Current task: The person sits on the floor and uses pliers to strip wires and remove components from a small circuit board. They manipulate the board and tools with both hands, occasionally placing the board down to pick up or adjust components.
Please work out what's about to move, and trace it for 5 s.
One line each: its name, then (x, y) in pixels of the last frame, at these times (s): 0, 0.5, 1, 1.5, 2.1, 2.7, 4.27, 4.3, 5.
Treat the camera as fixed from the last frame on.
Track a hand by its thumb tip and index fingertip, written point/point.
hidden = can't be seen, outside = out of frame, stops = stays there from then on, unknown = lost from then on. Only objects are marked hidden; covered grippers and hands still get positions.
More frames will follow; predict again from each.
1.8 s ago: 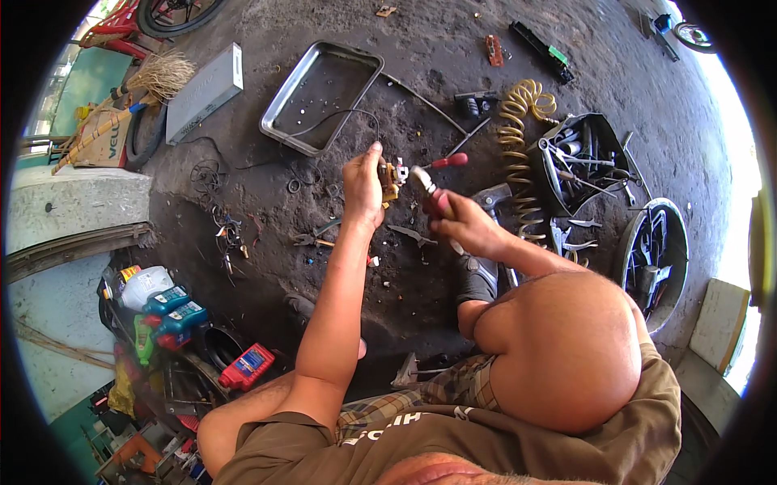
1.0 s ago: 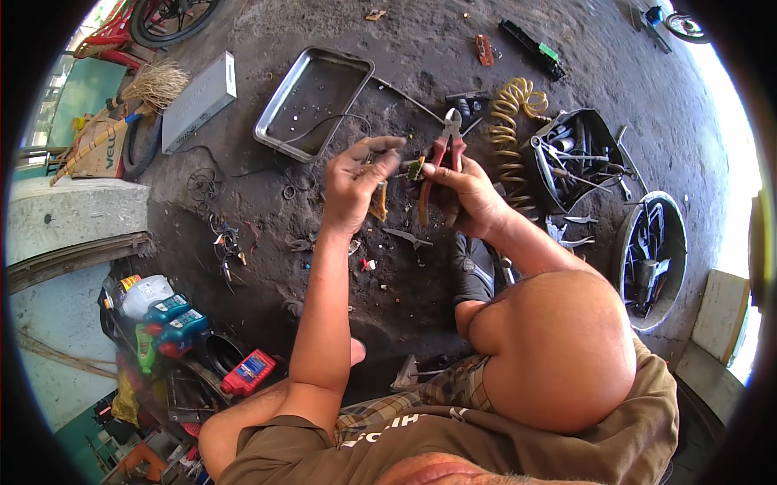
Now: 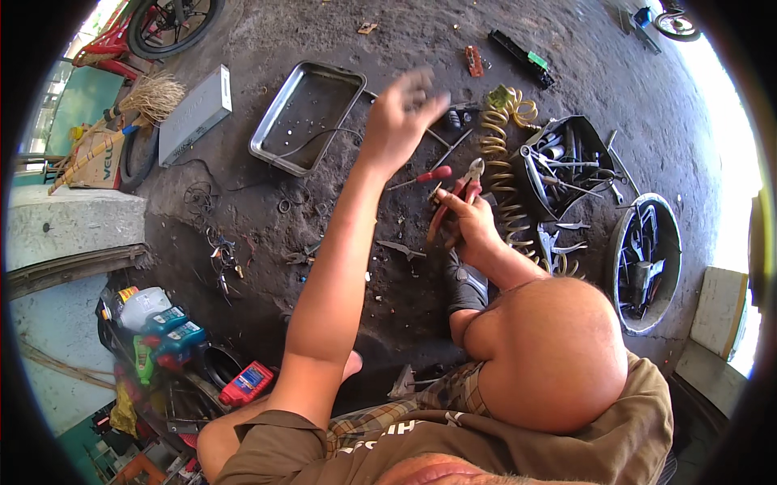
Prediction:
red-handled cutting pliers: (466, 189) (434, 175) (409, 187) (411, 186) (416, 192) (405, 212) (398, 223) (397, 223) (402, 227)
small green circuit board piece: (435, 196) (385, 169) (372, 166) (377, 167) (384, 176) (351, 181) (370, 179) (369, 179) (374, 190)
left hand: (444, 102)/(423, 78) (373, 172)/(379, 161) (358, 171)/(361, 156) (363, 172)/(368, 154) (375, 172)/(392, 186) (343, 177)/(357, 200) (352, 177)/(373, 177) (351, 177)/(372, 177) (364, 192)/(377, 179)
right hand: (440, 190)/(444, 191) (418, 193)/(420, 189) (411, 208)/(409, 177) (416, 204)/(413, 178) (417, 204)/(423, 187) (403, 228)/(398, 238) (393, 229)/(389, 246) (393, 229)/(388, 247) (404, 222)/(398, 260)

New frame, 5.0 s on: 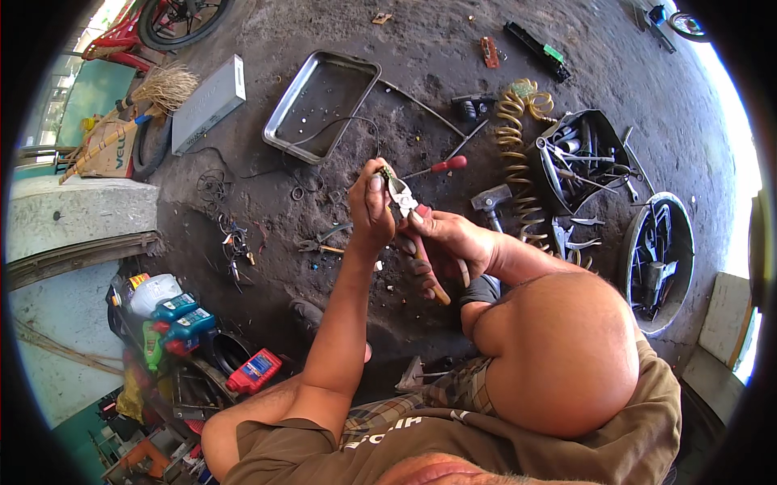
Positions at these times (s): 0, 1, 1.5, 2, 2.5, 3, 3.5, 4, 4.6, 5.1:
red-handled cutting pliers: (414, 215) (452, 187) (463, 186) (459, 189) (461, 187) (455, 194) (450, 202) (451, 204) (455, 195) (451, 194)
small green circuit board piece: (387, 177) (344, 183) (372, 210) stops
small yellow component: (383, 210) (383, 210) (383, 210) (409, 164) (437, 116) (464, 72) hidden hidden (477, 61) (477, 61)
left hand: (376, 179)/(390, 166) (336, 183)/(350, 177) (377, 216)/(373, 206) (374, 209)/(367, 208) (369, 199)/(366, 197) (406, 108)/(399, 97) (375, 275)/(372, 259) (402, 308)/(406, 296) (305, 218)/(304, 213) (297, 226)/(293, 220)
right hand: (416, 209)/(410, 247) (442, 184)/(444, 199) (454, 187)/(459, 201) (451, 196)/(457, 207) (452, 196)/(457, 206) (447, 202)/(452, 213) (442, 211)/(447, 219) (444, 213)/(450, 221) (447, 204)/(455, 209) (448, 206)/(457, 209)

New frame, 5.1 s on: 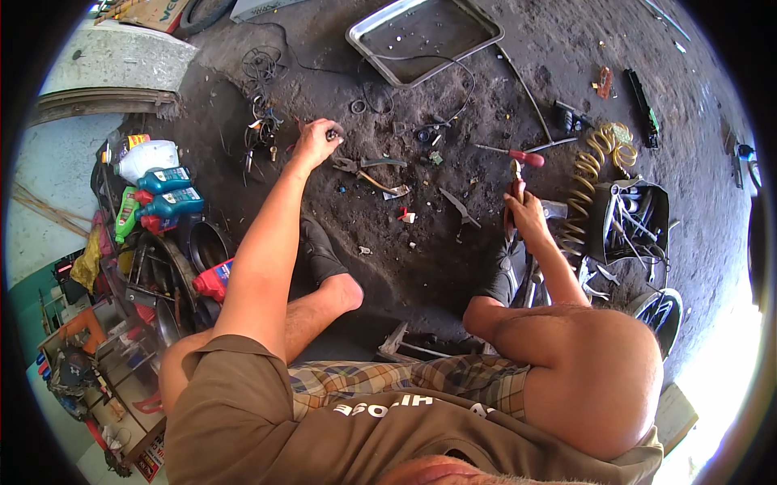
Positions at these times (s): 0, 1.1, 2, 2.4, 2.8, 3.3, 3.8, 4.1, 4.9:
red-handled cutting pliers: (516, 186) (481, 198) (495, 198) stops
black and silver connector piece: hidden (438, 144) (512, 137) (513, 137) (542, 158) (550, 184) (609, 141) (539, 140) (549, 136)
left hand: (342, 138)/(340, 130) (437, 132)/(446, 134) (507, 131)/(519, 132) (504, 132)/(519, 133) (551, 170)/(561, 144) (410, 123)/(403, 111) (380, 127)/(376, 118) (394, 136)/(391, 130) (435, 118)/(435, 114)
right hand: (506, 195)/(510, 201) (478, 208)/(489, 207) (516, 150)/(519, 144) (523, 148)/(522, 145) (549, 143)/(529, 142) (552, 171)/(545, 173) (608, 128)/(605, 129) (531, 141)/(535, 135) (552, 123)/(544, 126)

